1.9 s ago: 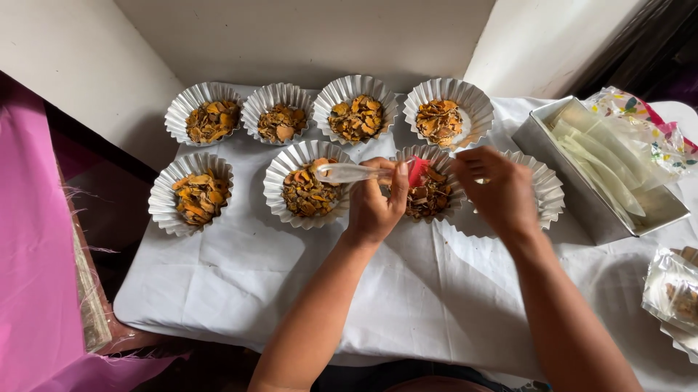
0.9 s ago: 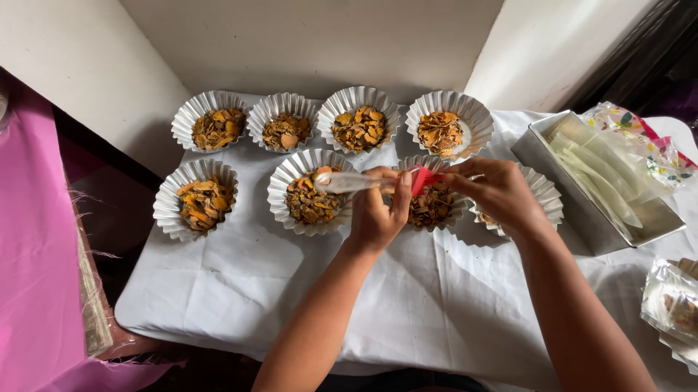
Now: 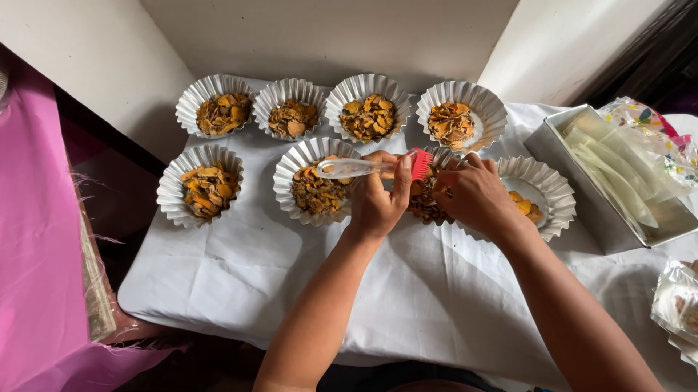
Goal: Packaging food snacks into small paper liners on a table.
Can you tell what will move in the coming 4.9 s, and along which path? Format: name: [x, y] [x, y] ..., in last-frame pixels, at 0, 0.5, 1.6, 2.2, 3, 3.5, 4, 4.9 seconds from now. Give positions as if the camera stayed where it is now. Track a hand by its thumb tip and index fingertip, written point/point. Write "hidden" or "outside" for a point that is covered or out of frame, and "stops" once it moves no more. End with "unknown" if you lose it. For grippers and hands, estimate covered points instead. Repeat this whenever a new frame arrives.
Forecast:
red silicone brush with clear handle: [374, 167] [375, 171] [397, 168] [363, 165] [359, 180] [371, 163] [368, 160] [368, 171]
left hand: [407, 162]/[396, 164] [406, 163]/[398, 166] [421, 169]/[410, 168] [396, 159]/[387, 160] [399, 168]/[391, 170] [405, 160]/[390, 158] [401, 159]/[388, 156] [411, 164]/[398, 163]
right hand: [435, 197]/[437, 195] [481, 182]/[487, 183] [450, 169]/[451, 171] [464, 190]/[468, 186] [442, 171]/[440, 172] [451, 173]/[450, 177] [513, 200]/[535, 200] [449, 177]/[444, 168]

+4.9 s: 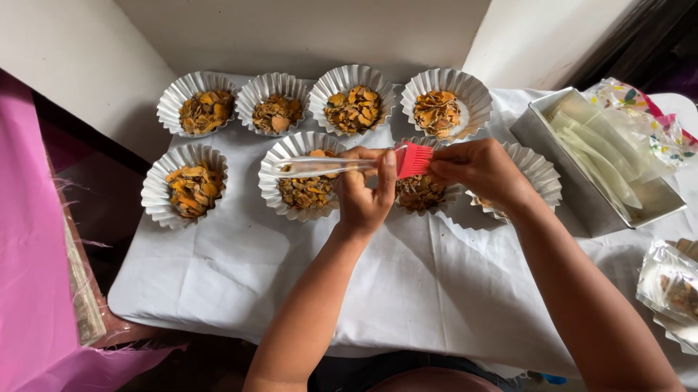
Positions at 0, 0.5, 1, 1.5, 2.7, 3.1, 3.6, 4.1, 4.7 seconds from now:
red silicone brush with clear handle: [351, 164] [370, 161] [355, 157] [357, 165] [346, 150] [346, 156] [361, 155] [350, 155] [343, 158]
left hand: [393, 156]/[381, 155] [401, 160]/[394, 160] [388, 152]/[377, 152] [394, 158]/[383, 158] [381, 146]/[365, 145] [386, 152]/[372, 149] [395, 153]/[382, 151] [389, 149]/[375, 148] [385, 151]/[372, 151]
right hand: [433, 167]/[429, 158] [482, 169]/[487, 170] [429, 183]/[435, 185] [432, 167]/[432, 163] [422, 201]/[417, 196] [432, 164]/[429, 154] [470, 165]/[469, 155] [450, 185]/[447, 177] [431, 171]/[428, 164]

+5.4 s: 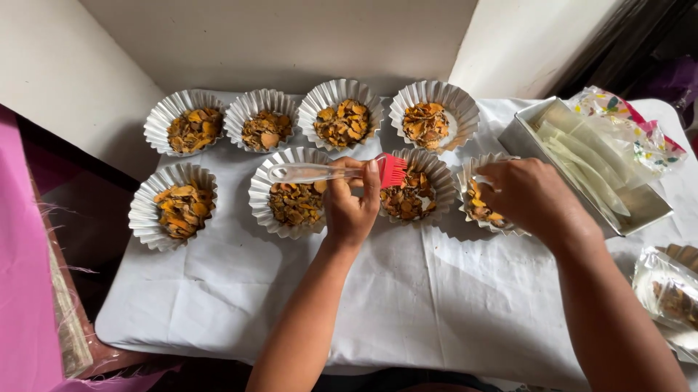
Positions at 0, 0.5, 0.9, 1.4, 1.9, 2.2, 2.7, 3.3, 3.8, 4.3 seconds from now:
red silicone brush with clear handle: [338, 172] [330, 169] [331, 169] [336, 167] [329, 166] [325, 167] [328, 174] [357, 176] [347, 170] [344, 170]
dried orange snack slice: hidden hidden hidden hidden hidden [397, 189] [412, 177] [431, 169] hidden hidden
left hand: [372, 167]/[362, 166] [368, 160]/[354, 161] [366, 161]/[353, 162] [373, 164]/[358, 164] [364, 161]/[352, 161] [359, 159]/[346, 160] [366, 165]/[353, 165] [391, 171]/[381, 174] [379, 167]/[367, 168] [377, 164]/[367, 166]
right hand: [482, 189]/[475, 174] [408, 196]/[403, 192] [414, 193]/[411, 192] [421, 169]/[428, 159] [459, 182]/[452, 166] [395, 197]/[392, 186] [417, 178]/[413, 176] [438, 157]/[436, 161] [510, 183]/[519, 194] [411, 199]/[413, 199]

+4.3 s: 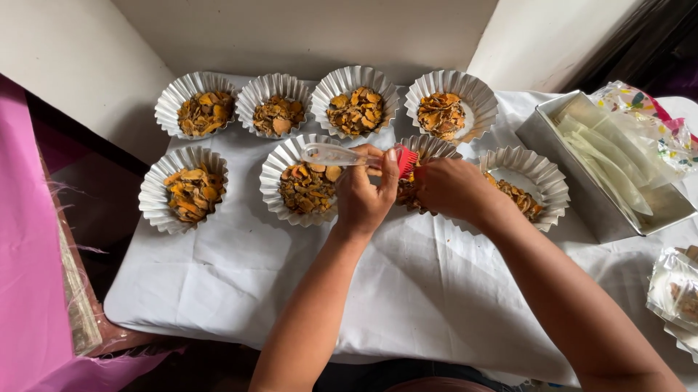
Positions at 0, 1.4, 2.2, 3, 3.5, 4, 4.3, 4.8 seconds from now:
red silicone brush with clear handle: [359, 159] [350, 156] [341, 156] [346, 154] [340, 158] [343, 156] [341, 154] [351, 152]
left hand: [393, 154]/[382, 156] [387, 152]/[373, 150] [382, 149]/[366, 149] [383, 149]/[370, 149] [376, 146]/[361, 148] [380, 148]/[365, 147] [379, 147]/[365, 147] [386, 148]/[373, 148]
right hand: [424, 191]/[426, 191] [499, 170]/[512, 179] [430, 164]/[429, 160] [531, 182]/[536, 191] [422, 173]/[429, 176] [422, 168]/[428, 173] [434, 167]/[435, 165] [516, 188]/[542, 194]

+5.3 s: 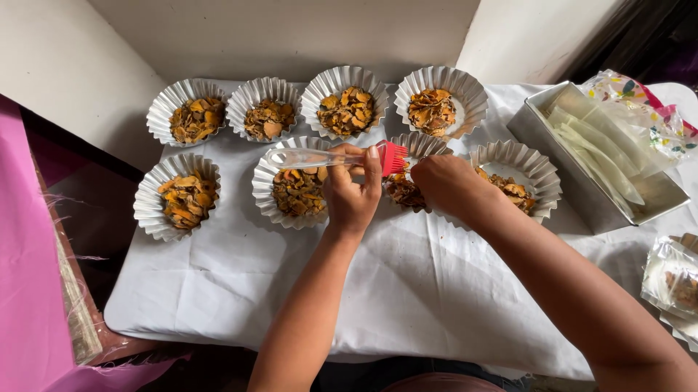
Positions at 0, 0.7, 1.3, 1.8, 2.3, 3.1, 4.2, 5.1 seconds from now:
right hand: [427, 189]/[428, 190] [432, 160]/[429, 156] [482, 169]/[489, 171] [415, 187]/[418, 184] [431, 159]/[428, 157] [514, 164]/[517, 171] [421, 165]/[419, 157] [504, 171]/[498, 164]

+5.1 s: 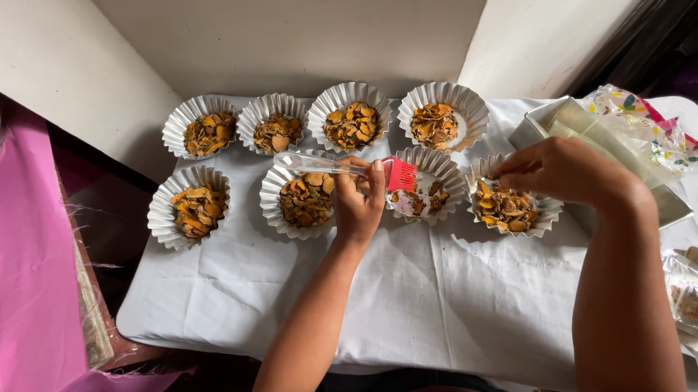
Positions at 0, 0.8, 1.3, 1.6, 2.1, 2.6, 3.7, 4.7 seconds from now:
red silicone brush with clear handle: [347, 168] [332, 170] [331, 170] [331, 170] [332, 172] [334, 170] [331, 170] [326, 168]
left hand: [379, 166]/[366, 166] [365, 163]/[355, 164] [366, 160]/[350, 163] [365, 160]/[351, 163] [367, 161]/[352, 163] [374, 164]/[359, 166] [365, 162]/[352, 164] [360, 158]/[346, 161]
right hand: [504, 183]/[498, 177] [502, 170]/[485, 166] [417, 209]/[410, 193] [419, 197]/[419, 194] [417, 198]/[417, 194] [424, 173]/[422, 171] [433, 197]/[434, 187] [417, 201]/[407, 184]

